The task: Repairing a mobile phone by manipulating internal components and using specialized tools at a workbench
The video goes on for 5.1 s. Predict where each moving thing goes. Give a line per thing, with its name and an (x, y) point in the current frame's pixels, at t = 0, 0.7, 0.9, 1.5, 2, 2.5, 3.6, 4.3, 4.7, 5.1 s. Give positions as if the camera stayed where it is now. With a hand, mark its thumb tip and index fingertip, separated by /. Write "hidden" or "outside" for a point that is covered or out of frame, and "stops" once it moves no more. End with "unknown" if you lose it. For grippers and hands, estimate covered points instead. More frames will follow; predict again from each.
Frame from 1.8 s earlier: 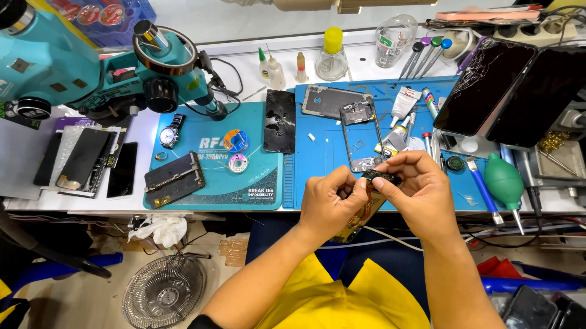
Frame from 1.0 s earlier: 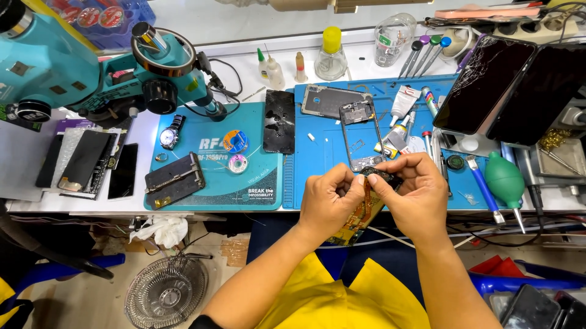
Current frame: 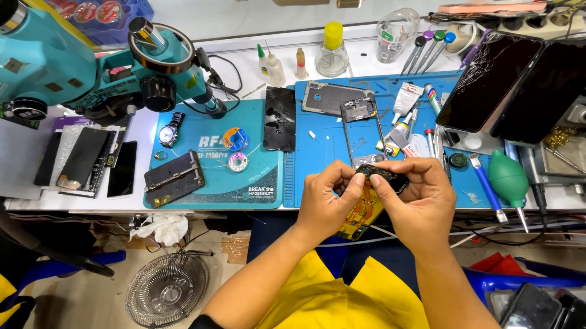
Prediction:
opened smartphone with orange flex cables: (368, 202) (375, 195) (375, 196) (375, 194) (374, 194) (373, 196) (373, 196) (375, 199) (376, 197) (383, 197)
left hand: (359, 174)/(356, 188) (368, 181)/(365, 188) (370, 180)/(366, 187) (367, 179)/(362, 187) (366, 177)/(363, 187) (366, 176)/(364, 186) (367, 179)/(364, 187) (368, 177)/(362, 189) (365, 174)/(367, 182) (371, 184)/(374, 182)
right hand: (376, 176)/(400, 171) (377, 182)/(406, 176) (380, 184)/(409, 177) (380, 180)/(410, 179) (377, 179)/(407, 177) (378, 175)/(404, 172) (378, 181)/(406, 175) (380, 177)/(409, 175) (381, 178)/(406, 170) (386, 190)/(413, 186)

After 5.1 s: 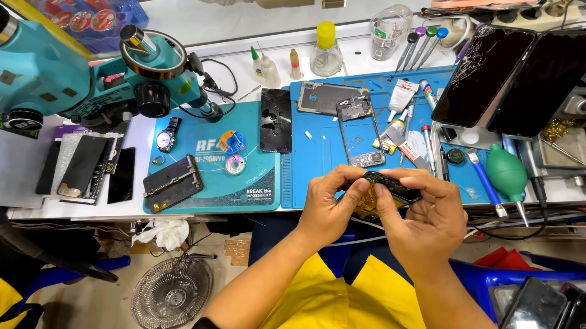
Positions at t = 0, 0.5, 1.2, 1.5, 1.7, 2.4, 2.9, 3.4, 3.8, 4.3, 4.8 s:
opened smartphone with orange flex cables: (377, 196) (381, 196) (381, 196) (381, 196) (378, 195) (373, 200) (355, 169) (346, 155) (357, 175) (362, 176) (354, 187)
left hand: (365, 183)/(369, 180) (371, 186)/(373, 185) (371, 185)/(371, 184) (371, 186)/(371, 183) (369, 184)/(367, 184) (368, 175)/(365, 183) (281, 133)/(324, 129) (347, 161)/(336, 140) (356, 177)/(352, 158) (358, 179)/(358, 160) (352, 189)/(350, 174)
right hand: (380, 188)/(406, 184) (382, 187)/(415, 184) (382, 188)/(417, 186) (382, 188)/(416, 186) (381, 189)/(412, 182) (378, 175)/(406, 170) (390, 168)/(391, 155) (374, 182)/(377, 163) (390, 161)/(375, 146) (379, 162)/(379, 149) (363, 171)/(366, 161)

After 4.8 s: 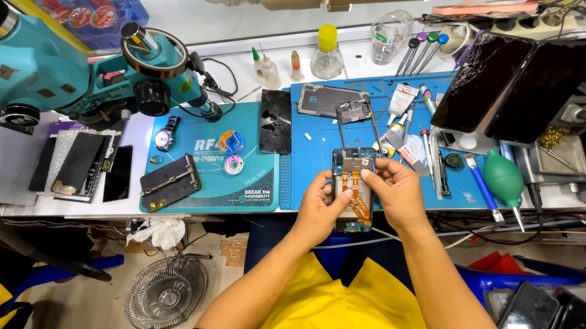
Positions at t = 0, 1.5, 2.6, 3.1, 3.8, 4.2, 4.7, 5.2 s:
opened smartphone with orange flex cables: (353, 189) (325, 156) (330, 149) (329, 151) (350, 167) (362, 175) (361, 176) (327, 162)
black phone midframe: (359, 134) (322, 150) (327, 149) (326, 150) (348, 167) (361, 175) (359, 177) (326, 162)
left hand: (352, 191)/(350, 175) (323, 160)/(311, 147) (305, 151)/(327, 142) (312, 147)/(324, 147) (337, 161)/(343, 164) (345, 173)/(355, 168) (348, 151)/(371, 147) (276, 145)/(293, 134)
right hand: (363, 173)/(366, 163) (334, 191)/(347, 179) (341, 190)/(360, 146) (341, 191)/(367, 145) (394, 151)/(378, 152) (392, 140)/(376, 150) (388, 154)/(374, 157) (352, 193)/(352, 176)

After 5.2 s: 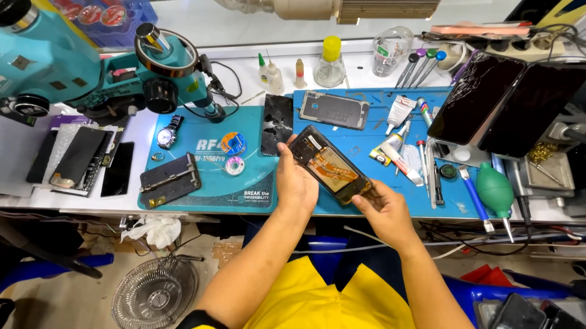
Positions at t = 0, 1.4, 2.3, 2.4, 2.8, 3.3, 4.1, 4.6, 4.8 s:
opened smartphone with orange flex cables: (330, 165) (320, 172) (310, 166) (309, 167) (310, 166) (368, 182) (364, 177) (364, 178) (359, 173)
black phone midframe: (330, 165) (320, 172) (310, 166) (309, 167) (310, 166) (368, 182) (364, 177) (364, 178) (359, 173)
left hand: (281, 146)/(298, 137) (318, 159)/(312, 151) (283, 136)/(281, 140) (281, 135)/(279, 140) (285, 135)/(283, 139) (334, 186)/(331, 183) (350, 186)/(358, 182) (354, 187)/(360, 182) (354, 183)/(362, 178)
right hand: (353, 197)/(353, 181) (338, 179)/(331, 178) (352, 172)/(336, 172) (351, 176)/(338, 171) (348, 179)/(341, 176) (407, 156)/(405, 149) (375, 162)/(375, 155) (360, 159)/(370, 149) (356, 154)/(364, 148)

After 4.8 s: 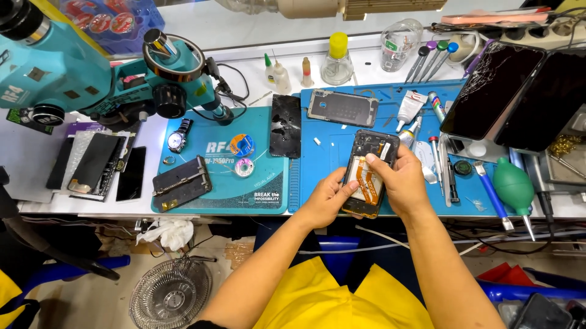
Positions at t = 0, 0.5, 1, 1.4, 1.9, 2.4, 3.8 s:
opened smartphone with orange flex cables: (368, 174) (354, 161) (367, 171) (369, 171) (370, 173) (357, 162) (326, 158)
black phone midframe: (368, 174) (354, 161) (367, 171) (369, 171) (370, 173) (357, 162) (326, 158)
left hand: (363, 183)/(371, 178) (347, 171)/(353, 168) (359, 180)/(365, 176) (360, 181)/(367, 176) (359, 184)/(366, 177) (352, 178)/(357, 161) (337, 169)/(309, 142)
right hand: (365, 154)/(372, 147) (359, 184)/(363, 159) (376, 153)/(380, 136) (366, 154)/(380, 138) (385, 142)/(385, 147) (367, 166)/(386, 143) (352, 181)/(358, 177)

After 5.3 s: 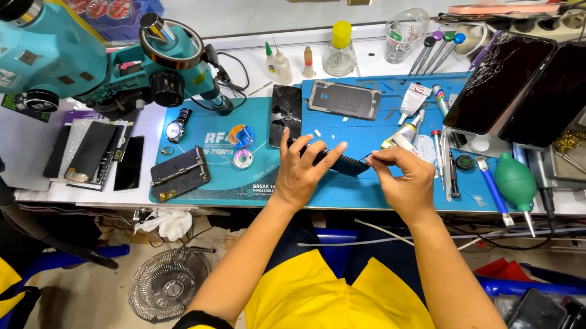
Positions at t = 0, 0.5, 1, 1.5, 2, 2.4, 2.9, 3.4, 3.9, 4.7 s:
opened smartphone with orange flex cables: (337, 163) (336, 163) (330, 161) (331, 165) (366, 165) (338, 164) (339, 158) (337, 163) (320, 157) (345, 165)
black phone midframe: (337, 163) (336, 163) (330, 161) (331, 165) (366, 165) (338, 164) (339, 158) (337, 163) (320, 157) (345, 165)
left hand: (323, 152)/(346, 144) (326, 153)/(344, 143) (317, 166)/(296, 127) (322, 157)/(313, 155) (338, 182)/(335, 155) (347, 182)/(335, 161) (346, 159)/(340, 148) (344, 163)/(337, 155) (319, 150)/(324, 152) (358, 167)/(343, 130)
right hand: (371, 157)/(375, 156) (355, 169)/(363, 166) (349, 167)/(352, 165) (343, 167)/(353, 157) (378, 166)/(364, 165) (370, 172)/(356, 166) (359, 167)/(350, 170) (359, 159)/(353, 159) (340, 178)/(344, 163) (359, 157)/(352, 160)

